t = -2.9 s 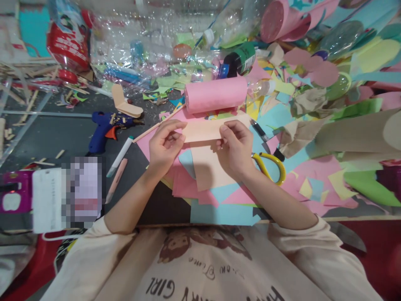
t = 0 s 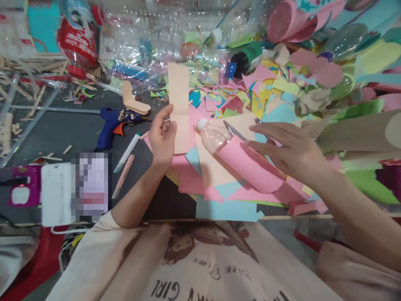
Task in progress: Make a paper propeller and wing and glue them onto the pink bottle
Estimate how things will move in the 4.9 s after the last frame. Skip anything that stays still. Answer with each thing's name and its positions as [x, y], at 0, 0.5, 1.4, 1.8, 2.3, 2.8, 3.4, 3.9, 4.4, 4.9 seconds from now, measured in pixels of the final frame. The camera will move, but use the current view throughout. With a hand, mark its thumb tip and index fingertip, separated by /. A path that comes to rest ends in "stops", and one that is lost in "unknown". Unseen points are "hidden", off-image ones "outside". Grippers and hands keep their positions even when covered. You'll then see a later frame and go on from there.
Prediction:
peach paper strip: [179, 109] [192, 111] [203, 127] [205, 133] [202, 140] [205, 144] [207, 146] [204, 146] [203, 145] [201, 144]
plastic bottle wrapped in pink paper: [243, 159] [240, 149] [243, 152] [245, 154] [239, 157] [233, 157] [234, 159] [233, 159] [238, 159] [241, 157]
left hand: [177, 123]/[172, 107] [191, 130]/[189, 114] [201, 147]/[204, 128] [207, 158]/[209, 135] [203, 164]/[197, 143] [202, 166]/[203, 145] [202, 167]/[203, 146] [203, 163]/[204, 147] stops
right hand: [258, 151]/[237, 149] [233, 161]/[233, 133] [244, 167]/[238, 136] [245, 169]/[237, 138] [240, 172]/[231, 144] [234, 172]/[227, 148] [232, 172]/[224, 150] [219, 178]/[221, 139] [201, 178]/[203, 131] [206, 168]/[201, 136]

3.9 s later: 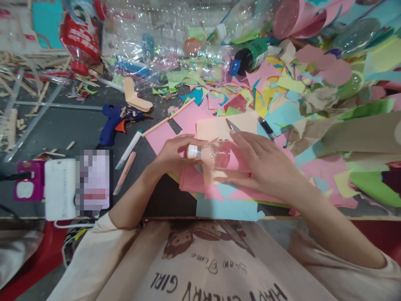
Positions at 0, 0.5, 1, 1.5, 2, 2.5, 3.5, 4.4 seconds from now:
left hand: [204, 162]/[205, 145] [205, 163]/[205, 147] [203, 161]/[203, 145] [202, 161]/[202, 143] [204, 165]/[204, 142] [203, 165]/[206, 143] [187, 136]/[191, 138] [194, 142]/[189, 144]
right hand: [219, 176]/[222, 137] [201, 176]/[204, 129] [207, 166]/[202, 133] [209, 162]/[216, 127] [211, 162]/[215, 129] [211, 162]/[214, 143] [215, 157]/[218, 141] [214, 162]/[218, 141]

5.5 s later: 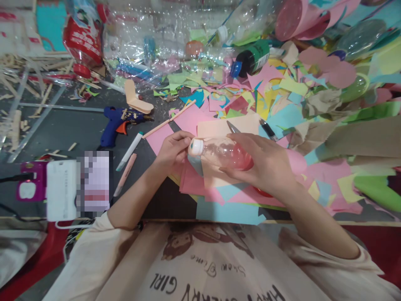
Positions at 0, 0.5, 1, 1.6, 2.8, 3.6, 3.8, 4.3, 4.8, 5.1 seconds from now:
peach paper strip: [204, 139] [204, 139] [203, 139] [199, 153] [200, 151] [199, 151] [199, 151] [200, 151] [195, 155] [188, 151]
left hand: [193, 138]/[192, 141] [194, 139]/[191, 141] [194, 138]/[191, 139] [195, 152]/[189, 144] [191, 148]/[189, 148] [190, 144]/[188, 146] [188, 142]/[188, 148] [188, 140]/[187, 148] [188, 143]/[184, 137] [183, 138]/[178, 134]
right hand: [220, 162]/[224, 141] [220, 163]/[225, 140] [218, 162]/[226, 138] [214, 159]/[222, 137] [215, 157]/[222, 137] [215, 156]/[223, 136] [216, 156]/[223, 136] [215, 156]/[224, 136] [210, 159]/[218, 138] [213, 158]/[221, 131]

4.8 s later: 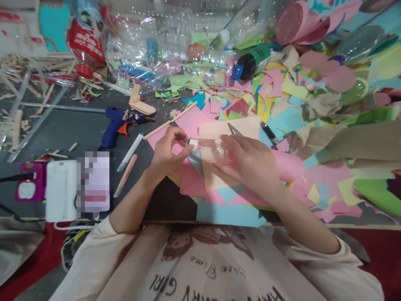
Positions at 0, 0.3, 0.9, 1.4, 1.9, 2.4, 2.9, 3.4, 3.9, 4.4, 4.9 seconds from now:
peach paper strip: [195, 156] [189, 153] [198, 139] [208, 151] stops
plastic bottle wrapped in pink paper: [241, 156] [242, 156] [285, 99] [293, 103] stops
black pen: [268, 133] [268, 133] [268, 133] [270, 133] [254, 161] [283, 157] [247, 150] [246, 149] [244, 150] [241, 152] [240, 153]
scissors with red and yellow handles: [234, 130] [234, 130] [234, 130] [234, 130] [234, 130] [273, 142] [274, 147] stops
left hand: [189, 144]/[185, 139] [184, 140]/[180, 135] [187, 140]/[193, 136] [204, 155]/[206, 146] [208, 159]/[205, 144] [210, 161]/[206, 144] [208, 159]/[205, 142] stops
right hand: [211, 160]/[219, 140] [214, 160]/[222, 133] [262, 106]/[267, 87] [272, 138]/[264, 124] [242, 147]/[247, 138] [250, 132]/[244, 140] [216, 143]/[219, 148] [216, 145]/[220, 151] [215, 145]/[218, 151] [212, 147]/[214, 152] [210, 147]/[211, 151]

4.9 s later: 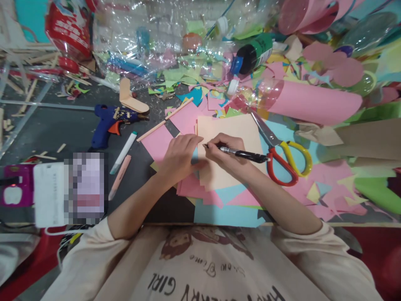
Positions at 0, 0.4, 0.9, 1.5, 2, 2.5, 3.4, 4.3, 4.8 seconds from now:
black pen: [239, 154] [237, 154] [240, 148] [237, 150] [238, 148] [247, 142] stops
right hand: [208, 147]/[209, 151] [206, 149]/[206, 153] [206, 150]/[207, 155] [203, 150]/[208, 155] [204, 149]/[212, 156] [211, 145]/[222, 154] [214, 140]/[221, 149] [212, 146]/[223, 154] [214, 146]/[226, 153]

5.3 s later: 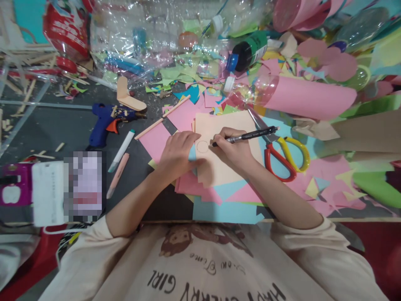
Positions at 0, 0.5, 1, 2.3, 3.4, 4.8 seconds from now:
peach paper strip: [203, 145] [203, 144] [203, 144] [212, 135] stops
black pen: [246, 136] [244, 137] [243, 138] [258, 148] [247, 155] [247, 154]
left hand: [202, 155]/[199, 138] [209, 157]/[200, 138] [208, 158]/[200, 138] [203, 168]/[210, 154] [202, 166]/[208, 157] [203, 168]/[211, 157]
right hand: [214, 139]/[224, 147] [211, 136]/[221, 146] [211, 144]/[221, 152] [226, 133]/[224, 136] [215, 150]/[216, 153] [216, 147]/[218, 153]

